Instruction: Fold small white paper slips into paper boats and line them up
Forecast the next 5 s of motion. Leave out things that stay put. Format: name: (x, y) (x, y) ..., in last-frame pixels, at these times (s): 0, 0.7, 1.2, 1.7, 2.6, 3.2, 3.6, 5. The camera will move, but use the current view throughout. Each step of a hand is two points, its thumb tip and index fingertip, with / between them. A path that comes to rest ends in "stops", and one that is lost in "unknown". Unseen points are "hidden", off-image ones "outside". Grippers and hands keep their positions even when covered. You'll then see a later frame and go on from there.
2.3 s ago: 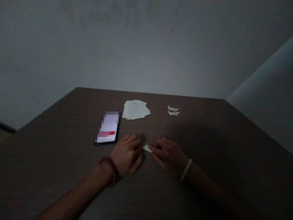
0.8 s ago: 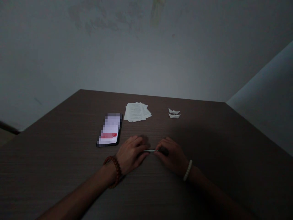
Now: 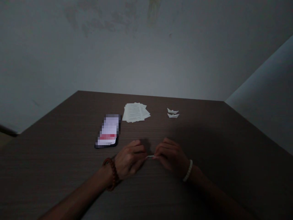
white paper boat: (151, 156) (150, 147) (150, 150) (150, 151) (149, 150) (149, 151) (149, 151) (148, 148)
left hand: (145, 158)/(147, 164) (146, 151)/(149, 147) (146, 149)/(147, 153) (144, 152)/(147, 150) (144, 149)/(141, 156) (145, 150)/(142, 156) (145, 149)/(141, 157) (143, 146)/(139, 152)
right hand: (154, 156)/(157, 159) (155, 153)/(155, 145) (154, 149)/(153, 150) (154, 150)/(151, 149) (154, 151)/(151, 145) (155, 146)/(154, 151) (156, 144)/(156, 154) (156, 147)/(157, 151)

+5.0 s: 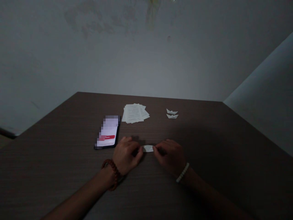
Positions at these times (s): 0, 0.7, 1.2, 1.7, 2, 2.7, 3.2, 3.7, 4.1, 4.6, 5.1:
white paper boat: (148, 149) (149, 148) (148, 152) (148, 152) (146, 149) (145, 142) (145, 147) (149, 143) (172, 122) stops
left hand: (142, 147)/(139, 153) (144, 147)/(144, 149) (145, 149)/(141, 158) (145, 150)/(139, 160) (144, 147)/(138, 158) (141, 142)/(137, 151) (139, 141)/(139, 143) (137, 142)/(139, 141) (139, 143)/(141, 144) stops
right hand: (155, 148)/(157, 152) (152, 149)/(153, 149) (152, 150)/(154, 156) (151, 150)/(154, 155) (151, 151)/(152, 150) (154, 153)/(150, 153) (156, 152)/(151, 152) (160, 147)/(156, 148) (181, 124)/(178, 125) (179, 121)/(177, 121) (179, 121)/(177, 121)

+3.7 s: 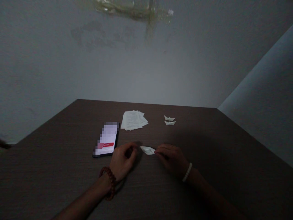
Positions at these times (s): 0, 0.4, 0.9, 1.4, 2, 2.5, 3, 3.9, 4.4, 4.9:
white paper boat: (148, 150) (170, 129) stops
left hand: (136, 149)/(138, 148) (138, 151)/(140, 151) (138, 151)/(140, 152) (138, 152)/(140, 152) (138, 152)/(140, 154) (137, 153)/(139, 152) (133, 154)/(137, 152) stops
right hand: (158, 154)/(155, 155) (179, 131)/(176, 131) (177, 127)/(175, 128) (177, 128)/(175, 127) (178, 127)/(176, 128) (178, 123)/(177, 123) (144, 131)/(141, 131) (132, 128)/(131, 120) (133, 128)/(132, 123) (131, 129)/(133, 125)

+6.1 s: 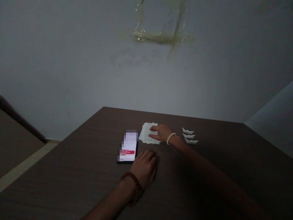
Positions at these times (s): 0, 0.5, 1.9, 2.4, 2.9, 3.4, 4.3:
white printed paper slip: (150, 133) (153, 132) (171, 165) (170, 183) (167, 180) (167, 175) (170, 171)
left hand: (155, 166)/(156, 164) (155, 166)/(157, 163) (154, 157)/(156, 155) (159, 163)/(160, 160) (157, 160)/(160, 163) (157, 159)/(160, 160) (167, 184)/(169, 159)
right hand: (150, 136)/(151, 130) (148, 135)/(145, 122) (167, 148)/(168, 148) (162, 162)/(162, 162) (173, 162)/(172, 161) (174, 160)/(173, 162) (178, 162)/(178, 163)

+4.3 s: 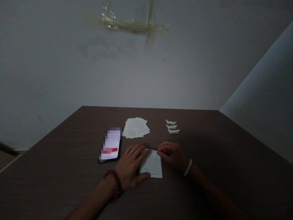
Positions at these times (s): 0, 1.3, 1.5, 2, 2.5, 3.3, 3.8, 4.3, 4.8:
white printed paper slip: (152, 163) (152, 168) (152, 169) (150, 165) (151, 153) (153, 158) (152, 158) (151, 163) (152, 164)
left hand: (148, 176)/(150, 151) (149, 177)/(151, 163) (149, 172)/(152, 161) (145, 162)/(146, 152) (144, 158)/(146, 157) (145, 172)/(151, 169) (144, 155)/(144, 155) (144, 155)/(144, 157) (145, 155)/(145, 158)
right hand: (158, 153)/(159, 154) (156, 165)/(155, 161) (156, 166)/(154, 161) (155, 164)/(155, 161) (155, 157)/(155, 151) (151, 154)/(153, 144) (152, 156)/(153, 140) (150, 161)/(151, 142) (153, 154)/(153, 149)

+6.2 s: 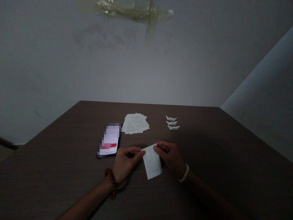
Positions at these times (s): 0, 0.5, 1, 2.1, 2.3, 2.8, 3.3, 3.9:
left hand: (145, 151)/(144, 155) (145, 152)/(145, 156) (145, 152)/(144, 155) (144, 152)/(144, 149) (144, 152)/(144, 150) (143, 151)/(143, 152) (144, 153)/(145, 155) (144, 153)/(145, 156)
right hand: (154, 148)/(152, 150) (153, 149)/(153, 150) (153, 149)/(153, 149) (153, 149)/(152, 149) (153, 149)/(152, 149) (153, 149)/(153, 151) (153, 151)/(152, 155) (155, 150)/(154, 156)

